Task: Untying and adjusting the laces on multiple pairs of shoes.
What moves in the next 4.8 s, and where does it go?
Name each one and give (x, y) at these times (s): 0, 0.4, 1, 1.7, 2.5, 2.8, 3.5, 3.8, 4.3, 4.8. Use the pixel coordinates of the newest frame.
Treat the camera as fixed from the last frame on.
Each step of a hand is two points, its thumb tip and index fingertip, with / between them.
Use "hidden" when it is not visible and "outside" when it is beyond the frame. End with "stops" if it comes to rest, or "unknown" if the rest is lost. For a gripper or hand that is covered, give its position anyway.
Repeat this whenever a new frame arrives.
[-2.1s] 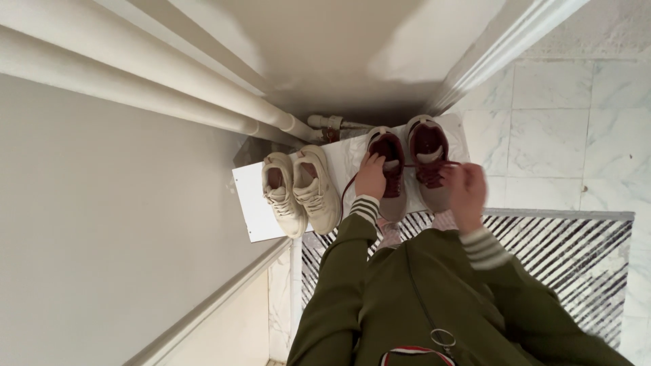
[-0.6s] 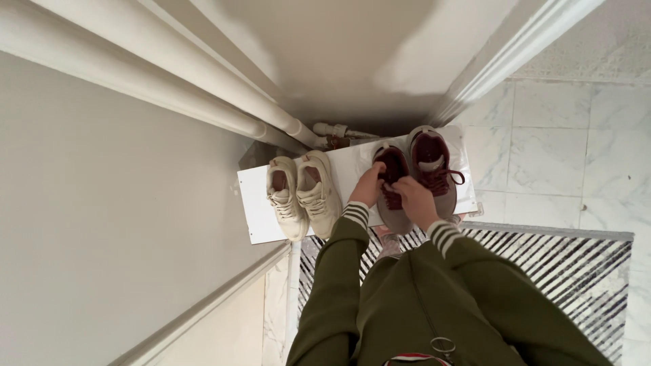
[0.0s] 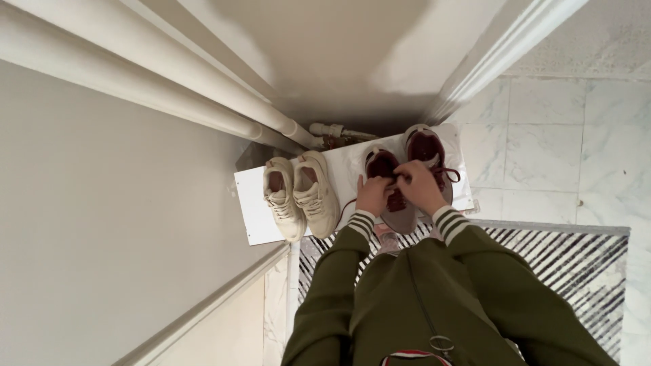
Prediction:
grey sneaker with maroon laces: (391, 189) (390, 183) (388, 177) (381, 176) (383, 172) (382, 173) (379, 181) (379, 177) (383, 174) (387, 180)
left hand: (387, 191)/(390, 180) (391, 190)/(399, 186) (386, 188)/(395, 184) (366, 183)/(363, 185) (397, 195)/(389, 193) (381, 190)/(379, 190) (379, 181)/(376, 182) (362, 191)/(361, 188) (388, 187)/(387, 183) (375, 182)/(371, 183)
right hand: (401, 176)/(396, 169) (397, 153)/(401, 144) (402, 154)/(409, 150) (394, 191)/(401, 195) (385, 186)/(390, 185) (393, 188)/(389, 182) (384, 199)/(385, 193) (381, 189)/(386, 188) (384, 187)/(386, 186) (404, 176)/(411, 178)

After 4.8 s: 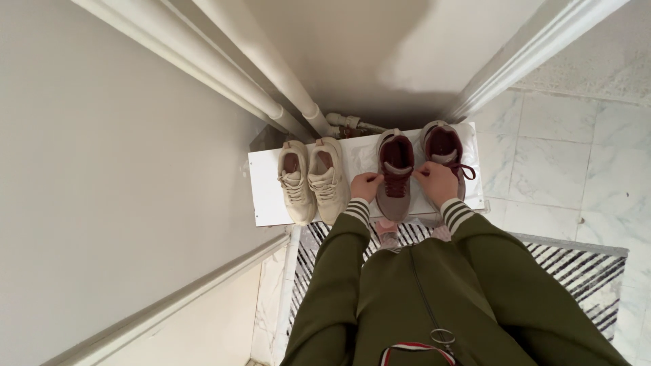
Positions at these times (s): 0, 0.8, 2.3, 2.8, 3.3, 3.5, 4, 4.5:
left hand: (383, 177)/(378, 177) (381, 174)/(383, 178) (383, 177)/(383, 176) (375, 178)/(376, 178) (377, 186)/(377, 185) (390, 189)/(389, 187) (398, 187)/(402, 187) (389, 175)/(388, 166)
right hand: (413, 172)/(419, 174) (396, 175)/(394, 174) (400, 179)/(402, 174) (415, 178)/(421, 178) (416, 178)/(421, 178) (406, 167)/(409, 167) (400, 183)/(405, 184) (406, 175)/(409, 169)

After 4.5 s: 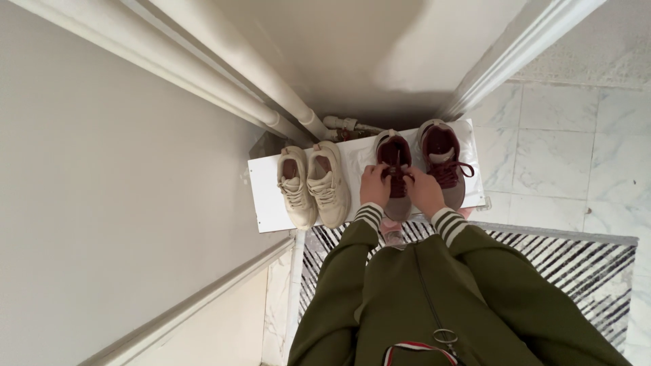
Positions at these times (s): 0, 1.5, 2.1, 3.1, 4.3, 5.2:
left hand: (388, 176)/(386, 167) (399, 182)/(400, 183) (391, 177)/(395, 174) (393, 176)/(393, 175) (379, 176)/(380, 178) (393, 183)/(386, 178)

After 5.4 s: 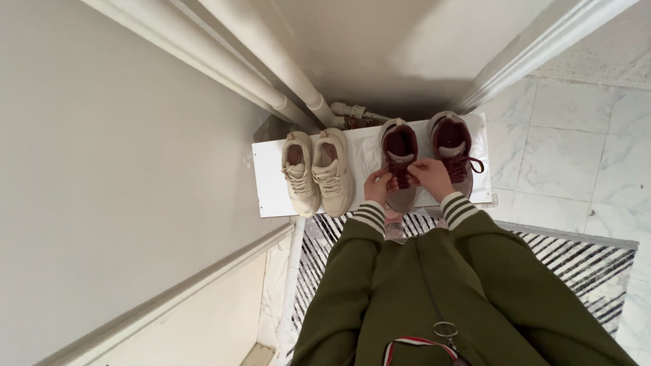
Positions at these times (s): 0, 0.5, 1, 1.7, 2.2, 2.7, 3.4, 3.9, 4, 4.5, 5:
cream sneaker: (332, 172) (332, 172) (332, 172) (329, 176) (325, 179) (317, 184) (322, 180) (312, 177) (314, 178) (325, 175) (343, 170)
left hand: (389, 173)/(384, 170) (384, 184)/(380, 181) (351, 222)/(346, 217) (315, 179)/(317, 178) (317, 182)/(319, 184) (308, 182)/(310, 182) (315, 179)/(319, 181) (321, 185)/(320, 177) (320, 180)/(320, 173) (303, 195)/(312, 179) (343, 166)/(340, 164)
right hand: (408, 167)/(409, 168) (443, 183)/(443, 183) (455, 220)/(457, 215) (336, 176)/(347, 175) (343, 180)/(343, 181) (329, 190)/(325, 184) (315, 183)/(327, 183) (278, 178)/(287, 177) (279, 205)/(285, 202) (347, 182)/(356, 179) (359, 172)/(358, 173)

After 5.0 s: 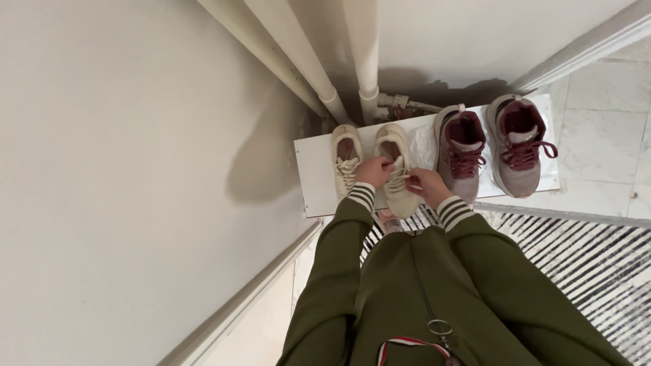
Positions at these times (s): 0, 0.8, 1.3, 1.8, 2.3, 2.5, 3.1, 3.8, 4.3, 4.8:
cream sneaker: (396, 171) (398, 174) (409, 156) (402, 156) (409, 173) (408, 179) (418, 211) (428, 198) (397, 195) (402, 167)
left hand: (393, 166)/(388, 164) (396, 164)/(395, 163) (398, 193)/(406, 180) (403, 186)/(407, 183) (414, 192)/(417, 191) (416, 193)/(417, 192) (426, 207)/(427, 197) (429, 200)/(427, 197) (389, 187)/(396, 180) (389, 182)/(393, 181)
right hand: (408, 171)/(406, 173) (413, 162)/(420, 165) (429, 166)/(430, 155) (427, 165)/(427, 152) (416, 190)/(414, 191) (415, 194)/(414, 196) (420, 211)/(413, 212) (438, 212)/(427, 209) (429, 152)/(413, 153) (450, 115)/(450, 107)

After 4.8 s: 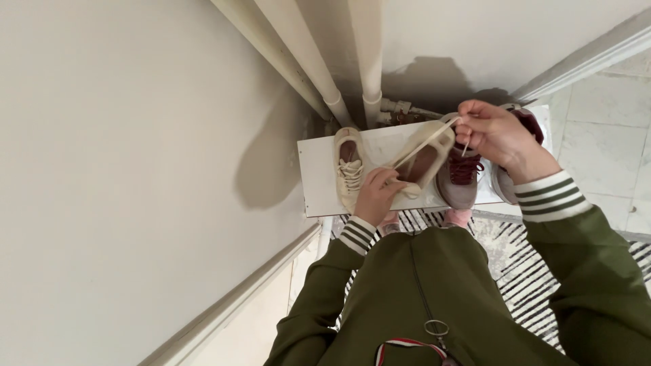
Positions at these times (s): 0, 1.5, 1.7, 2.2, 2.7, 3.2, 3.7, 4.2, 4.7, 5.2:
cream sneaker: (412, 170) (391, 167) (391, 165) (400, 165) (398, 164) (398, 160) (403, 162) stops
left hand: (398, 184)/(403, 184) (385, 182)/(390, 178) (383, 173)/(382, 159) (391, 162)/(394, 153) (393, 161)/(375, 145) (386, 178)/(388, 186) (418, 192)/(419, 197) (403, 204)/(399, 196) (404, 136)/(401, 136) (413, 185)/(415, 179)
right hand: (462, 118)/(462, 111) (444, 203)/(447, 212) (454, 230)/(455, 231) (444, 238)/(446, 238) (430, 228)/(431, 226) (441, 210)/(441, 206) (420, 189)/(424, 187) (413, 182)/(406, 177) (414, 175)/(420, 198) (401, 178)/(420, 191)

